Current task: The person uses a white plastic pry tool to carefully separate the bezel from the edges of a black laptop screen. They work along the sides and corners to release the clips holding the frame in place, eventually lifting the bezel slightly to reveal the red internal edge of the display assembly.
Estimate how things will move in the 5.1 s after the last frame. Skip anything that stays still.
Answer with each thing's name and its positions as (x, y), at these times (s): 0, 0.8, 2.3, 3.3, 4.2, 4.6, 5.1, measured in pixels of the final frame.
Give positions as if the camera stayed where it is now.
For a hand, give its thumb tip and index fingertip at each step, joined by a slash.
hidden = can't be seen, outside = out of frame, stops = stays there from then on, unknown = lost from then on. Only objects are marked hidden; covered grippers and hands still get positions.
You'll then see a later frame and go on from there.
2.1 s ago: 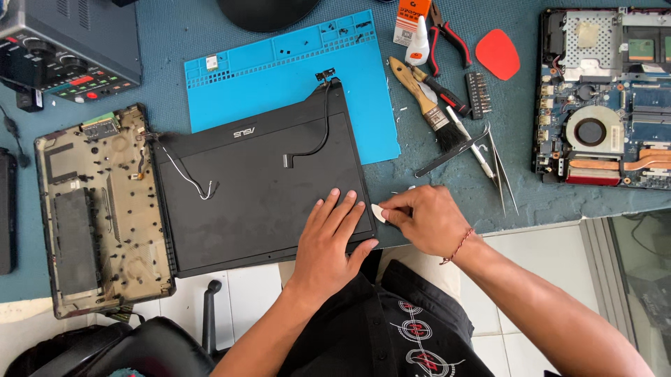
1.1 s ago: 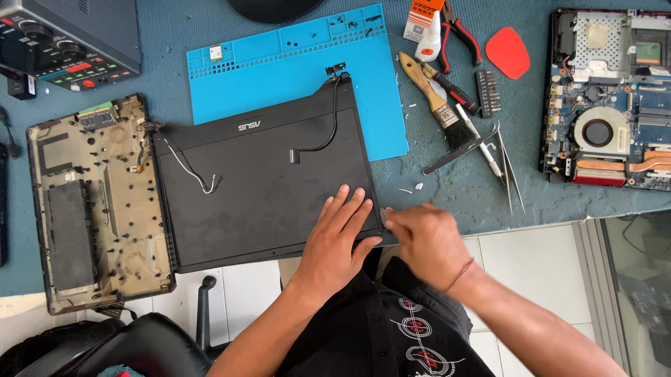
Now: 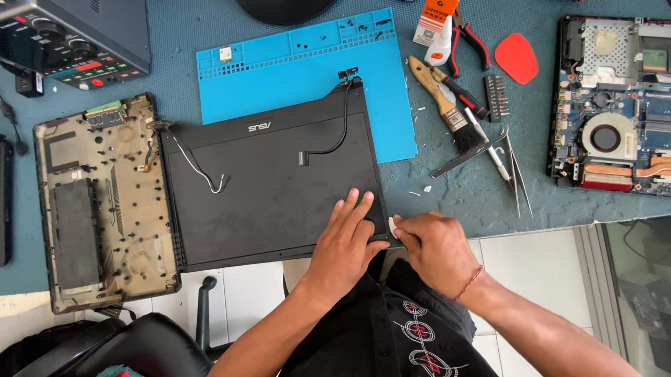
pry tool with white blade and black handle: (395, 226) (393, 212) (387, 202) (400, 209) stops
right hand: (399, 233)/(392, 235) (397, 213)/(389, 207) (391, 206)/(395, 208) (405, 215)/(400, 201) (409, 217)/(404, 206) (412, 215)/(401, 204) (406, 219)/(395, 207)

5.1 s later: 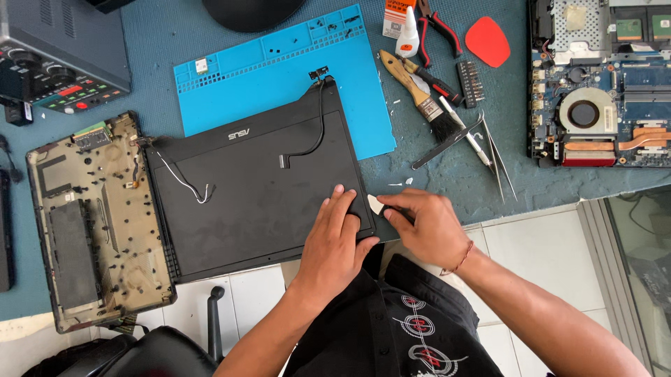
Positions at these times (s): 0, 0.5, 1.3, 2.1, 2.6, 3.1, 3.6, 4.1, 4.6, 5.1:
pry tool with white blade and black handle: (382, 207) (376, 205) (369, 180) (368, 176) (368, 173) (362, 155) (361, 152) (352, 135) (355, 136) (352, 127)
right hand: (389, 213)/(378, 201) (384, 210)/(371, 206) (376, 183)/(367, 174) (372, 180)/(362, 172) (373, 175)/(363, 163) (365, 160)/(357, 150) (365, 152)/(359, 144) (357, 146)/(350, 138) (357, 140)/(360, 130) (356, 132)/(358, 128)

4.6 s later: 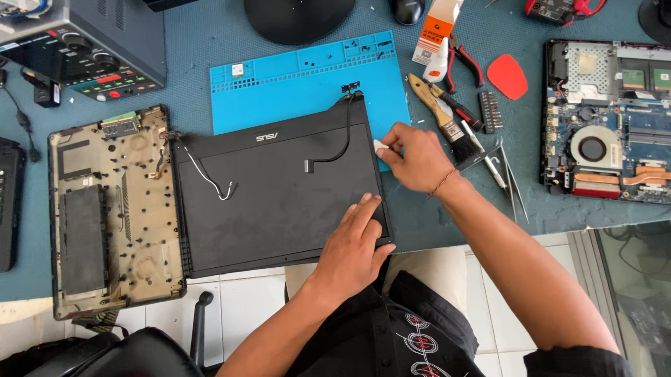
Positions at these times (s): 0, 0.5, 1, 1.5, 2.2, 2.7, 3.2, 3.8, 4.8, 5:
pry tool with white blade and black handle: (381, 149) (377, 140) (377, 139) (372, 131) (371, 122) (397, 148) stops
right hand: (382, 153)/(385, 144) (380, 146)/(382, 143) (382, 136)/(381, 135) (378, 134)/(379, 136) (375, 118)/(375, 121) (398, 153)/(404, 145) (390, 176)/(387, 182) (386, 171)/(383, 176) (372, 152)/(386, 167) (372, 153)/(386, 167)

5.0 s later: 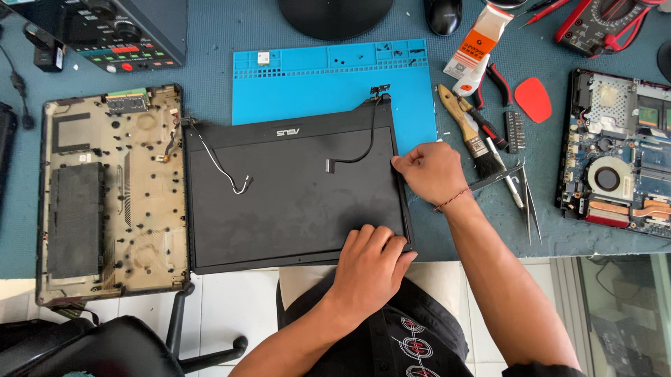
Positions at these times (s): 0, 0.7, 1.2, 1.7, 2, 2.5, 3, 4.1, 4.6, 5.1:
pry tool with white blade and black handle: (428, 158) (428, 158) (428, 158) (428, 158) (428, 158) (429, 144) (390, 141) (386, 135) (386, 137) (385, 141)
left hand: (414, 253)/(400, 246) (403, 256)/(396, 242) (352, 131)/(346, 111) (357, 128)/(353, 117) (354, 116)/(347, 117) (355, 129)/(353, 120) (356, 126)/(353, 128) (353, 121)/(350, 129) (354, 124)/(349, 132) (362, 121)/(352, 130)
right hand: (396, 160)/(408, 176) (389, 124)/(408, 140) (393, 126)/(402, 128) (390, 132)/(406, 139) (412, 138)/(421, 129) (429, 148)/(426, 134) (400, 147)/(396, 137) (390, 144)/(389, 143) (385, 148)/(387, 142) (389, 154)/(382, 137)

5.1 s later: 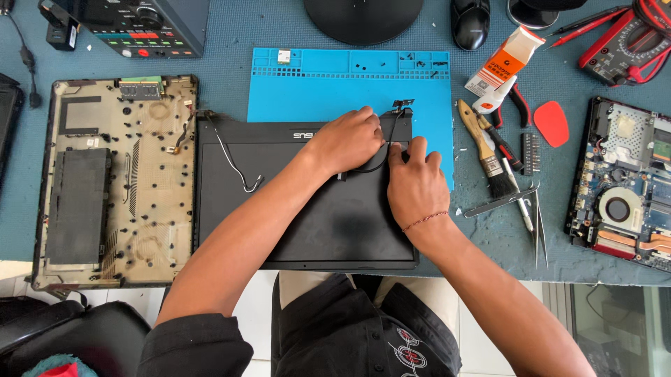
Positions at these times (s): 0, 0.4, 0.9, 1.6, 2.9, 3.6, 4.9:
pry tool with white blade and black handle: (403, 153) (400, 150) (397, 150) (391, 150) (435, 144) (412, 150) (403, 125)
black ASUS laptop screen with bezel: (306, 190) (306, 189) (306, 190) (306, 190) (312, 192) (334, 196) (327, 195)
left hand: (380, 130)/(369, 137) (382, 130)/(370, 138) (376, 137)/(365, 139) (377, 138)/(363, 141) (397, 144)/(393, 125) (427, 196)/(411, 199) (424, 197)/(413, 195)
right hand: (405, 165)/(399, 148) (401, 164)/(397, 147) (412, 157)/(394, 155) (392, 159)/(392, 146) (442, 148)/(435, 142) (423, 150)/(418, 144) (412, 142)/(407, 140)

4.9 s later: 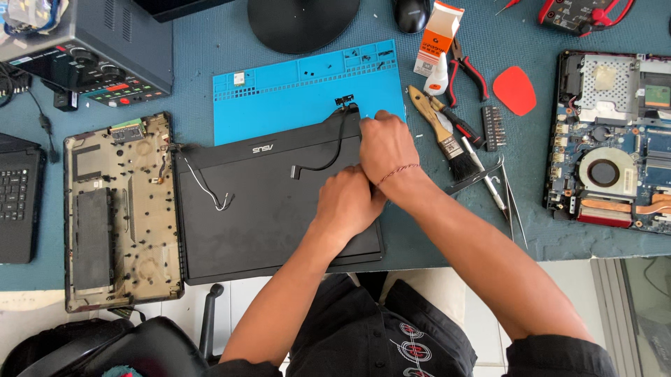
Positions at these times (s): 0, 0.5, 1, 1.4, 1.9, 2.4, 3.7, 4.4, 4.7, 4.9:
pry tool with white blade and black handle: (365, 120) (371, 133) (371, 134) (366, 137) (379, 143) (382, 143) (375, 134) (374, 124) (377, 139) (379, 127)
left hand: (374, 190)/(366, 190) (370, 188)/(362, 197) (369, 179)/(362, 193) (357, 156)/(344, 147) (348, 113)/(340, 112) (346, 105)/(345, 108) (356, 122)/(347, 105) (353, 126)/(348, 107) (355, 131)/(350, 106) (357, 133)/(352, 111)
right hand: (372, 136)/(369, 135) (376, 128)/(372, 126) (375, 128)/(372, 126) (372, 138)/(372, 140) (379, 145)/(368, 132) (385, 147)/(378, 133) (380, 133)/(372, 124) (375, 124)/(369, 116) (377, 140)/(372, 128) (378, 132)/(373, 120)

